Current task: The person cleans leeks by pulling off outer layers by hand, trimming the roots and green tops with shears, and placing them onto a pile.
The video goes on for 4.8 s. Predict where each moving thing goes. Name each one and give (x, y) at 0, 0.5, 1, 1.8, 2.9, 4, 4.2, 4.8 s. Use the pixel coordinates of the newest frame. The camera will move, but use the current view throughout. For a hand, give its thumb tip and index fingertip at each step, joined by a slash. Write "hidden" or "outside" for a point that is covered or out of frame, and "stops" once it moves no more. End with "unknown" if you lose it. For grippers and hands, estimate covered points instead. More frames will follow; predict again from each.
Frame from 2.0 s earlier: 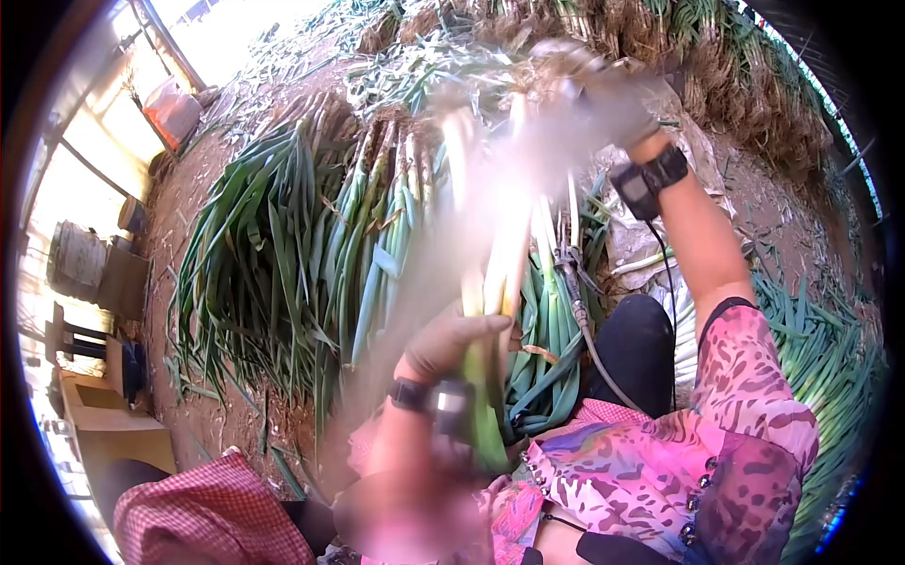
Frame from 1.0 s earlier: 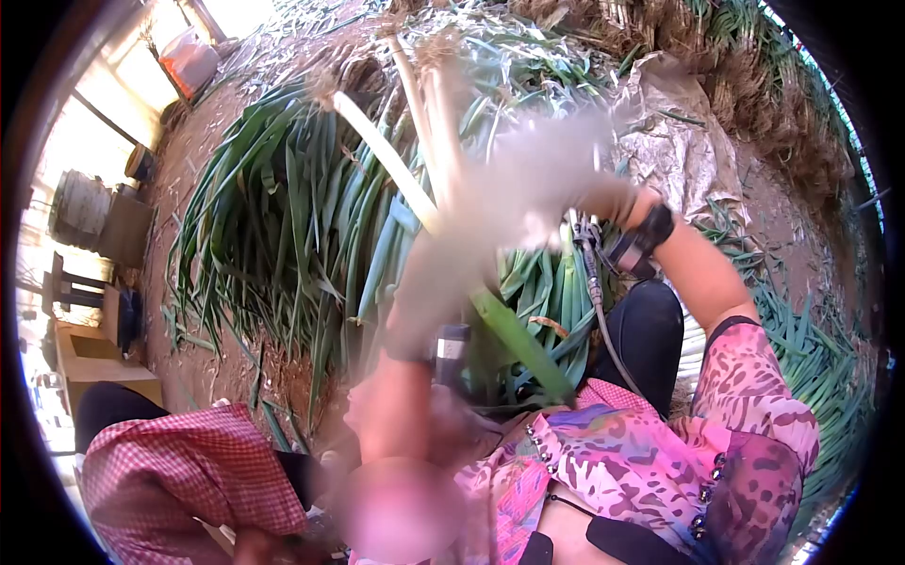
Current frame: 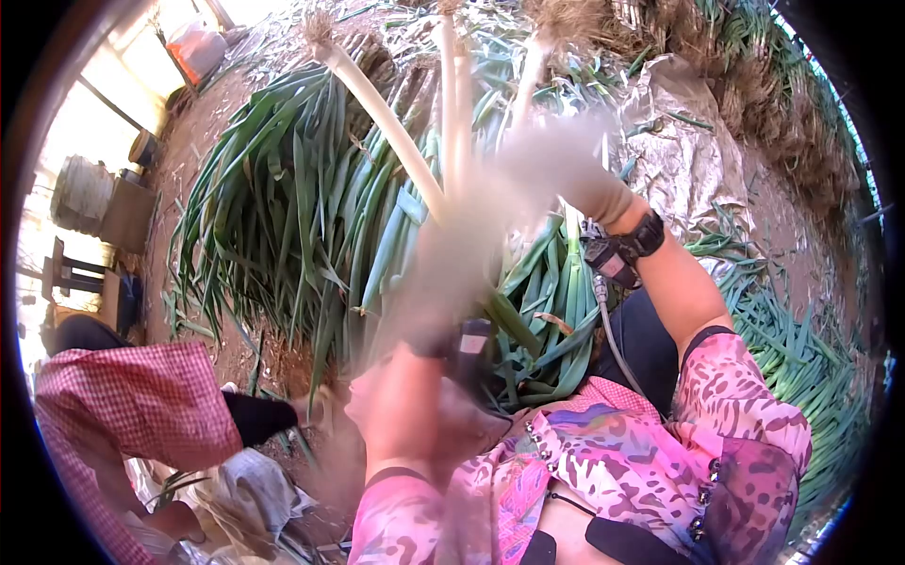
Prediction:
bunch of leeks: (464, 226) (478, 230) (487, 223) (461, 190) (480, 166) (830, 296) (835, 393) (788, 426)
left hand: (498, 211)/(493, 205) (488, 192)/(516, 192) (500, 219)/(502, 218) (492, 211)/(488, 202) (513, 227)/(515, 201) (581, 242)/(581, 219) (541, 264)/(531, 252) (624, 345)/(612, 342)
right hand: (517, 164)/(517, 165) (484, 209)/(481, 197) (508, 211)/(506, 195) (522, 196)/(507, 184) (495, 66)/(476, 44) (847, 347)/(860, 335) (821, 408)/(830, 412) (777, 424)/(772, 436)

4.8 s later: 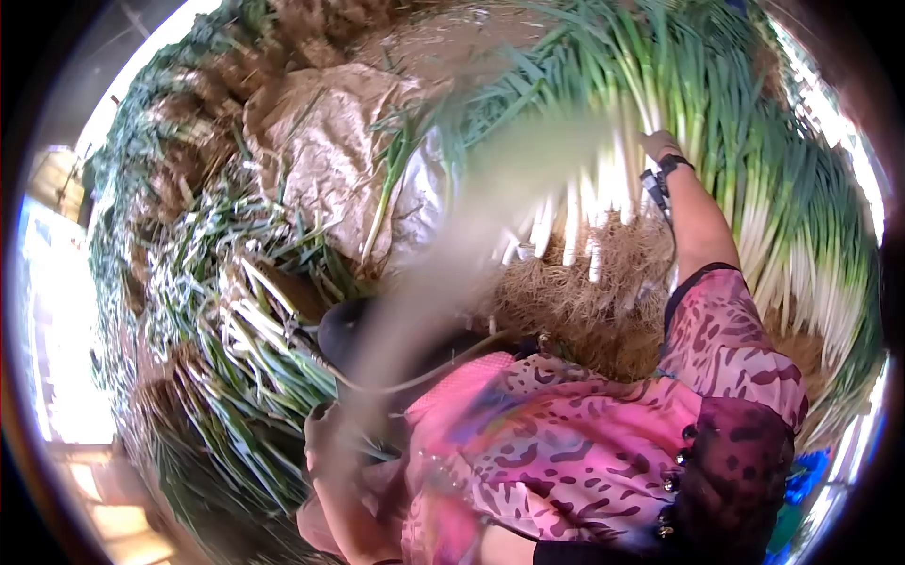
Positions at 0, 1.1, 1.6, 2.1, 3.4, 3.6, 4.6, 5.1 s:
bunch of leeks: hidden (251, 383) (248, 394) (208, 447) (197, 449) (210, 442) (226, 433) (209, 447)
air nozzle with hose: (300, 339) (327, 368) (308, 303) hidden hidden hidden hidden hidden
left hand: (339, 402)/(342, 403) (258, 393)/(254, 391) (247, 390)/(250, 394) (204, 438)/(216, 433) (190, 453)/(195, 445) (218, 453)/(220, 444) (237, 439)/(239, 435) (223, 453)/(226, 445)
right hand: (634, 132)/(653, 141) (306, 386)/(318, 377) (281, 322)/(281, 305) (247, 377)/(257, 357) (181, 415)/(157, 390) (162, 393)/(142, 376) (158, 357)/(158, 355) (137, 349)/(135, 344)

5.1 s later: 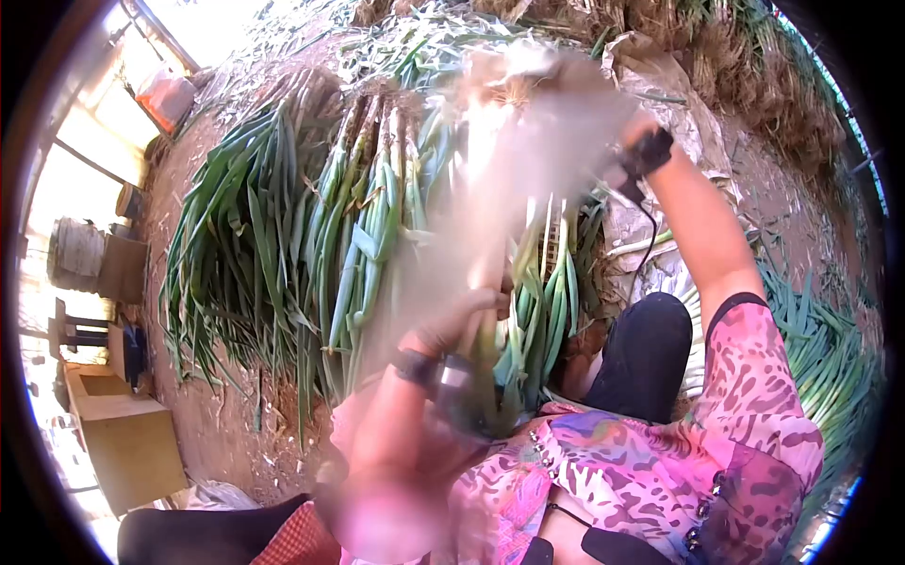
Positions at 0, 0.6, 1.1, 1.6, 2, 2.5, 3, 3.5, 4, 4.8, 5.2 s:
bunch of leeks: (485, 268) (469, 259) (341, 271) (378, 261) (404, 264) (410, 274) (436, 276) (405, 282) (399, 275) (357, 280) (390, 265)
handful of white leek peelings: hidden (473, 87) (529, 374) hidden hidden hidden hidden hidden hidden hidden hidden
loose pale green leek leaf: hidden hidden hidden hidden hidden (481, 298) (513, 60) hidden hidden hidden hidden
handful of loose leek leaves: hidden hidden hidden hidden hidden hidden (462, 277) (462, 277) (447, 264) (498, 292) (348, 55)
left hand: (501, 297)/(506, 290) (494, 274)/(486, 268) (346, 235)/(350, 238) (400, 235)/(397, 237) (435, 237)/(431, 237) (453, 255)/(448, 248) (465, 288)/(463, 276) (432, 259)/(429, 256) (431, 261)/(428, 255) (366, 253)/(377, 253) (415, 259)/(413, 251)
right hand: (542, 92)/(538, 81) (490, 135)/(486, 126) (550, 381)/(549, 382) (532, 176)/(534, 168) (497, 217)/(505, 205) (461, 226)/(457, 190) (524, 8)/(532, 19) (483, 204)/(494, 210) (470, 222)/(481, 224) (553, 308)/(546, 294) (408, 59)/(394, 15)

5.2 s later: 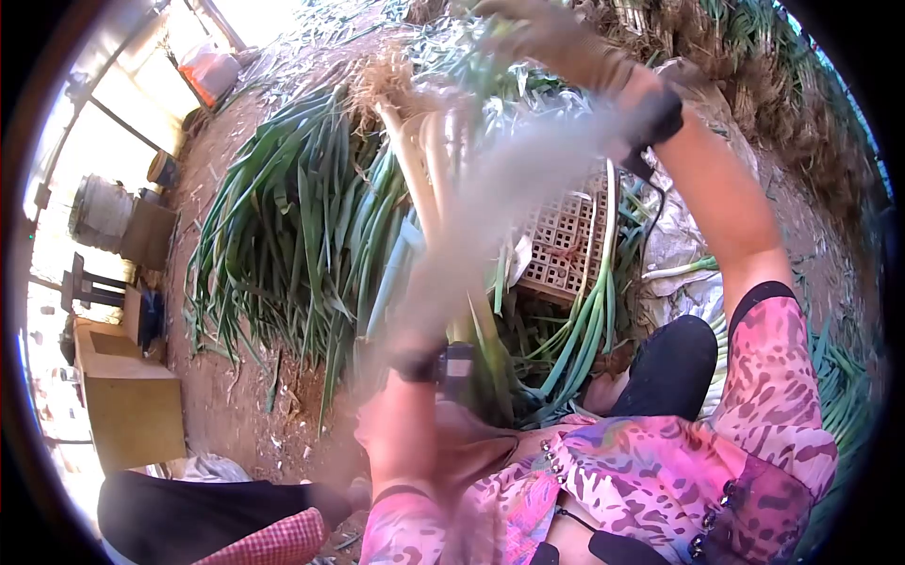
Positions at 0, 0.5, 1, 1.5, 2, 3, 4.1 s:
bunch of leeks: (452, 261) (471, 260) (475, 264) (489, 267) (494, 265) (453, 284) (454, 257)
single thin leek: (608, 247) (608, 247) (608, 247) (608, 247) (608, 247) (601, 271) hidden
left hand: (481, 258)/(476, 251) (501, 253)/(491, 244) (506, 268)/(504, 262) (500, 259)/(514, 252) (515, 278)/(521, 266) (467, 257)/(464, 257) (479, 279)/(480, 262)
right hand: (496, 64)/(485, 18) (480, 74)/(476, 70) (483, 198)/(486, 167) (497, 188)/(490, 158) (508, 128)/(499, 95) (602, 244)/(613, 240) (495, 163)/(496, 108)

